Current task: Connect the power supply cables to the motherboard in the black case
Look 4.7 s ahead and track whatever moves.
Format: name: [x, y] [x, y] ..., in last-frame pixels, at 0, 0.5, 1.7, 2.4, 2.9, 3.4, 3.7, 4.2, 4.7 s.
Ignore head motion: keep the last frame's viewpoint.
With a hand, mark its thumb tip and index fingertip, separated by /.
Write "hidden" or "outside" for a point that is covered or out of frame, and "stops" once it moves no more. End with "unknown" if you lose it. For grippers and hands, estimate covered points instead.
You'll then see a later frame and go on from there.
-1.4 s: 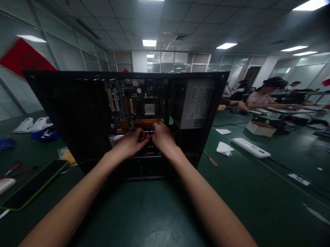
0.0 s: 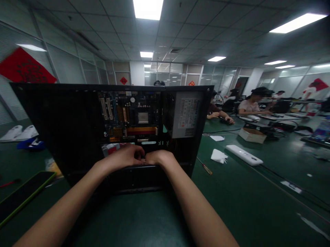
multicolored power supply cable bundle: [143, 157] [140, 146] [136, 147] [138, 151] [138, 151] [139, 150] [139, 149] [137, 147] [141, 152]
left hand: [144, 163]/[144, 159] [142, 151]/[145, 142] [130, 136]/[135, 132] [138, 145]/[143, 142] [139, 147]/[144, 140] [141, 145]/[149, 138] [140, 145]/[149, 138] [136, 143]/[140, 138] [136, 146]/[139, 144]
right hand: [141, 162]/[145, 165] [141, 143]/[141, 144] [143, 144]/[137, 137] [145, 147]/[141, 144] [144, 148]/[139, 144] [146, 145]/[141, 141] [145, 143]/[140, 140] [144, 141]/[139, 137] [151, 152]/[151, 149]

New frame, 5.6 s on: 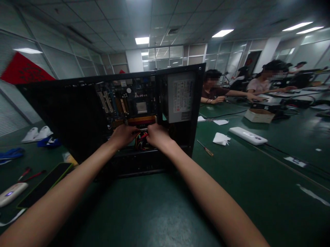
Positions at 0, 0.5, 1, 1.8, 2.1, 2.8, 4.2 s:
multicolored power supply cable bundle: [142, 138] [141, 139] [142, 139] [142, 139] [143, 138] [142, 138] [142, 146]
left hand: [138, 134]/[141, 132] [138, 134]/[141, 132] [136, 135]/[140, 130] [136, 137]/[140, 138] [137, 137]/[139, 138] [141, 142]/[139, 141] [141, 144]/[139, 149]
right hand: [150, 135]/[149, 134] [149, 134]/[148, 133] [150, 130]/[148, 130] [151, 132]/[148, 131] [152, 132]/[148, 131] [150, 131]/[149, 130] [145, 152]/[145, 149]

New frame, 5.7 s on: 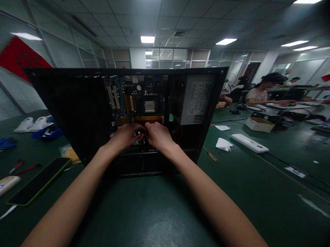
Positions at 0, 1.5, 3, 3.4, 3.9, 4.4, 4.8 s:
multicolored power supply cable bundle: [141, 137] [145, 137] [146, 137] stops
left hand: [141, 134]/[146, 131] [142, 133]/[145, 132] [143, 131]/[142, 134] [141, 132]/[144, 131] [146, 133]/[144, 134] [146, 133]/[143, 137] [144, 129]/[144, 130]
right hand: [150, 134]/[147, 130] [156, 135]/[151, 133] [156, 131]/[152, 130] [156, 132]/[153, 131] [154, 132]/[153, 129] [159, 133]/[157, 132] [158, 133]/[156, 133]

